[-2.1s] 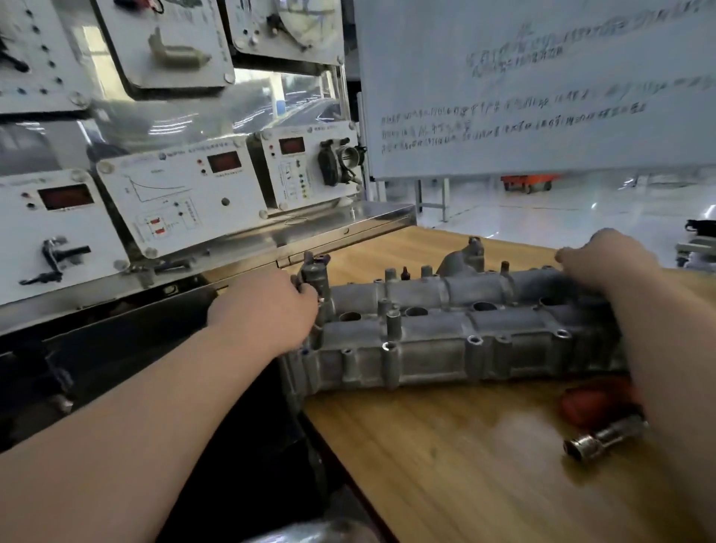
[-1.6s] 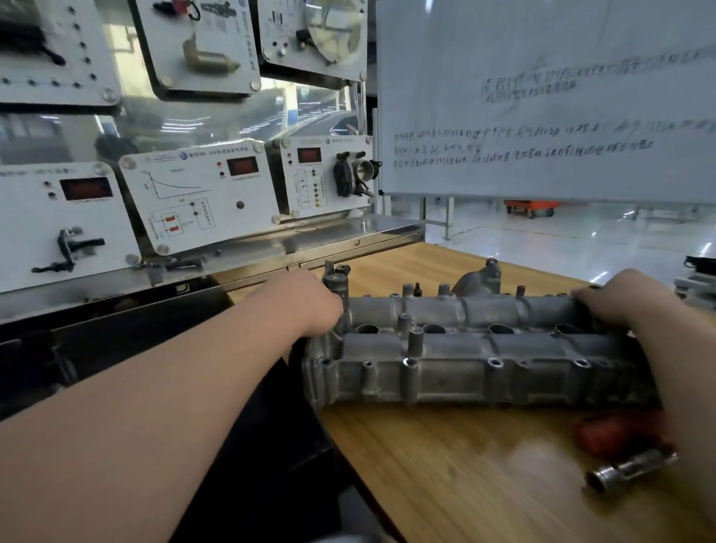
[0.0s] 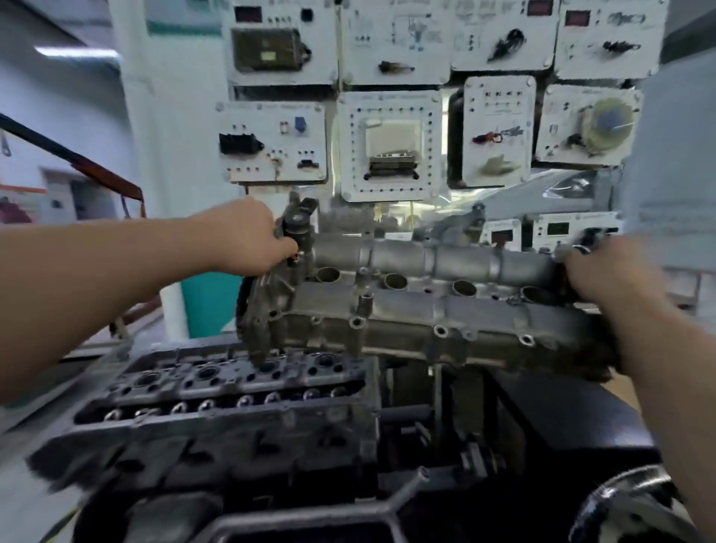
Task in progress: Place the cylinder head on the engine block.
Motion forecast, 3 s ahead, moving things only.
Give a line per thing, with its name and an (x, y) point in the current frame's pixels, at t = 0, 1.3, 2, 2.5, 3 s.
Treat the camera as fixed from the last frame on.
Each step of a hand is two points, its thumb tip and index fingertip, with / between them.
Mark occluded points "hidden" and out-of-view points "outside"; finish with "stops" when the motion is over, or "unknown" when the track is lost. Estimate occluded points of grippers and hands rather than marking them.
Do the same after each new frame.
gray aluminum cylinder head cover: hidden (264, 369) (265, 374) (247, 378) (253, 346)

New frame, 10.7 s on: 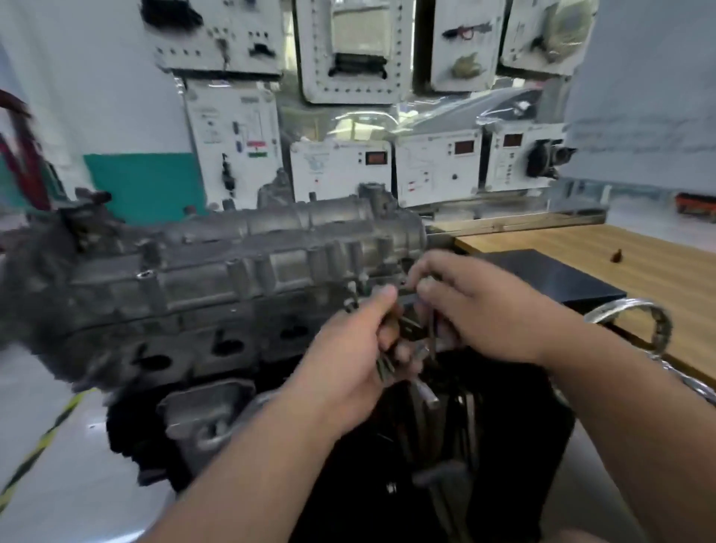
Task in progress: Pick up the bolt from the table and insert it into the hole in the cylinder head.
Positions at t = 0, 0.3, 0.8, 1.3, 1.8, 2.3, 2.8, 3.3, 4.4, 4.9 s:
bunch of long steel bolts: (386, 347) (244, 144) (224, 169) (244, 176) (229, 172) (228, 173) (221, 176) (232, 176) (224, 173) (222, 173)
long steel bolt: (432, 330) (395, 212) (374, 222) (376, 226) (377, 224) (374, 222) (375, 222) (375, 221) hidden hidden
long steel bolt: hidden hidden hidden hidden hidden hidden (212, 161) (302, 201) (301, 226) (302, 240)
left hand: (396, 281)/(409, 310) (274, 145)/(262, 187) (248, 168)/(245, 192) (267, 181)/(259, 202) (260, 182)/(248, 196) (259, 182)/(249, 196) (267, 200)/(253, 196) (266, 189)/(255, 198) (261, 182)/(248, 195) (260, 182)/(247, 196)
right hand: (413, 281)/(409, 297) (389, 186)/(380, 198) (367, 218)/(357, 224) (367, 216)/(393, 222) (367, 217)/(390, 219) (367, 216)/(367, 212) (208, 160)/(223, 148) (309, 169)/(303, 152) (301, 227)/(279, 217) (290, 228)/(285, 214)

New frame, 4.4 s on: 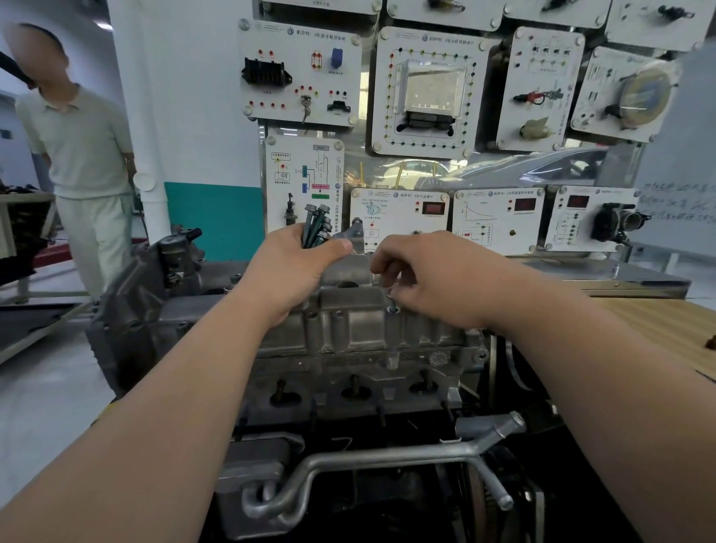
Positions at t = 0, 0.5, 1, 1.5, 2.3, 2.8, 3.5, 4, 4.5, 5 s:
bunch of long steel bolts: (315, 226) (314, 227) (314, 226) (306, 220) (294, 216) (207, 209) (199, 216) (200, 214) (201, 213) (194, 212)
long steel bolt: (393, 291) (388, 303) (389, 305) (391, 306) (392, 299) stops
long steel bolt: hidden hidden hidden hidden (305, 232) (321, 280) (305, 293) (307, 295) (309, 308) (312, 307)
left hand: (349, 238)/(334, 249) (348, 238)/(333, 250) (350, 237)/(330, 251) (327, 202)/(327, 245) (287, 200)/(304, 227) (219, 203)/(232, 221) (224, 208)/(227, 224) (225, 209)/(228, 222) (222, 215)/(228, 231) (218, 229)/(220, 233)
right hand: (386, 288)/(365, 275) (373, 287)/(367, 270) (366, 282)/(374, 276) (371, 280)/(380, 284) (304, 218)/(307, 195) (326, 243)/(312, 223) (299, 266)/(282, 249) (292, 288)/(286, 280) (274, 293)/(297, 292) (213, 216)/(207, 191)

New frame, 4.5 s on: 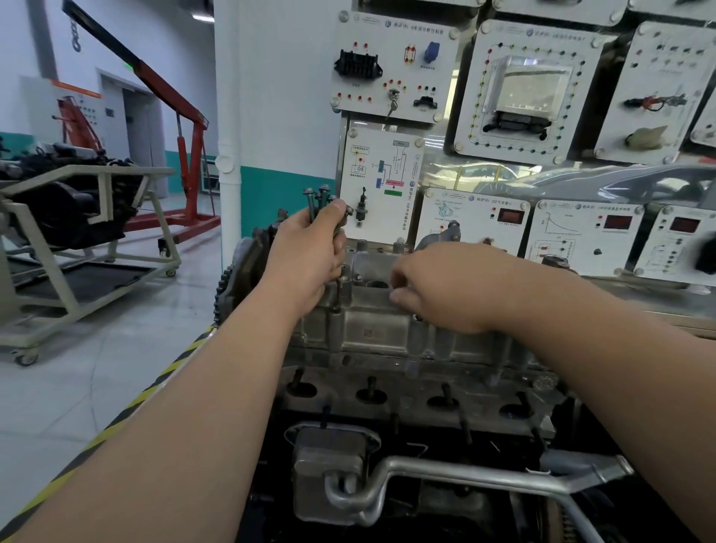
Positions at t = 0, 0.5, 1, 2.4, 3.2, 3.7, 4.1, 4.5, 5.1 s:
bunch of long steel bolts: (320, 203) (315, 201) (292, 200) (288, 203) (337, 205) (462, 194) (462, 213) (454, 217) (453, 215)
long steel bolt: hidden (332, 227) (341, 289) (335, 298) stops
long steel bolt: hidden hidden hidden hidden (361, 205) (489, 201) (490, 219) (534, 245) (535, 238)
left hand: (339, 207)/(341, 222) (333, 220)/(335, 224) (316, 215)/(327, 222) (312, 204)/(323, 207) (357, 209)/(360, 222) (481, 202)/(481, 224) (481, 222)/(481, 234) (471, 227)/(478, 239) (467, 223)/(473, 240)
right hand: (384, 291)/(402, 291) (337, 207)/(331, 181) (332, 252)/(309, 233) (314, 285)/(299, 238) (358, 203)/(363, 190) (508, 189)/(517, 173) (490, 220)/(490, 198) (546, 212)/(539, 201) (554, 212)/(543, 200)

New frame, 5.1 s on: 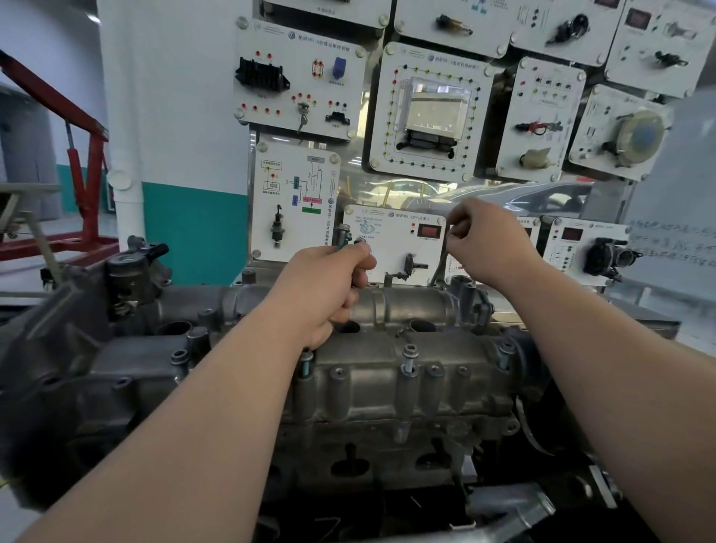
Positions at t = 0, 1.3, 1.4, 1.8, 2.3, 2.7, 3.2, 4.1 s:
bunch of long steel bolts: (349, 238) (348, 240) (347, 238) (359, 246) (360, 241) (330, 231) (332, 230) (336, 232)
long steel bolt: (443, 257) (443, 284) (443, 285) (439, 283) (433, 278) stops
long steel bolt: hidden hidden hidden (368, 242) (375, 245) (384, 262) (386, 263) (375, 273)
left hand: (365, 247)/(372, 266) (361, 249)/(372, 266) (352, 257)/(371, 266) (368, 263)/(370, 263) (368, 256)/(374, 262) (345, 235)/(351, 239) (347, 239)/(356, 245) (348, 239)/(356, 242)
right hand: (458, 231)/(446, 218) (426, 264)/(435, 263) (433, 266)/(430, 262) (351, 216)/(344, 204) (375, 246)/(358, 222) (403, 228)/(390, 211) (398, 229)/(382, 215) (376, 261)/(367, 250)

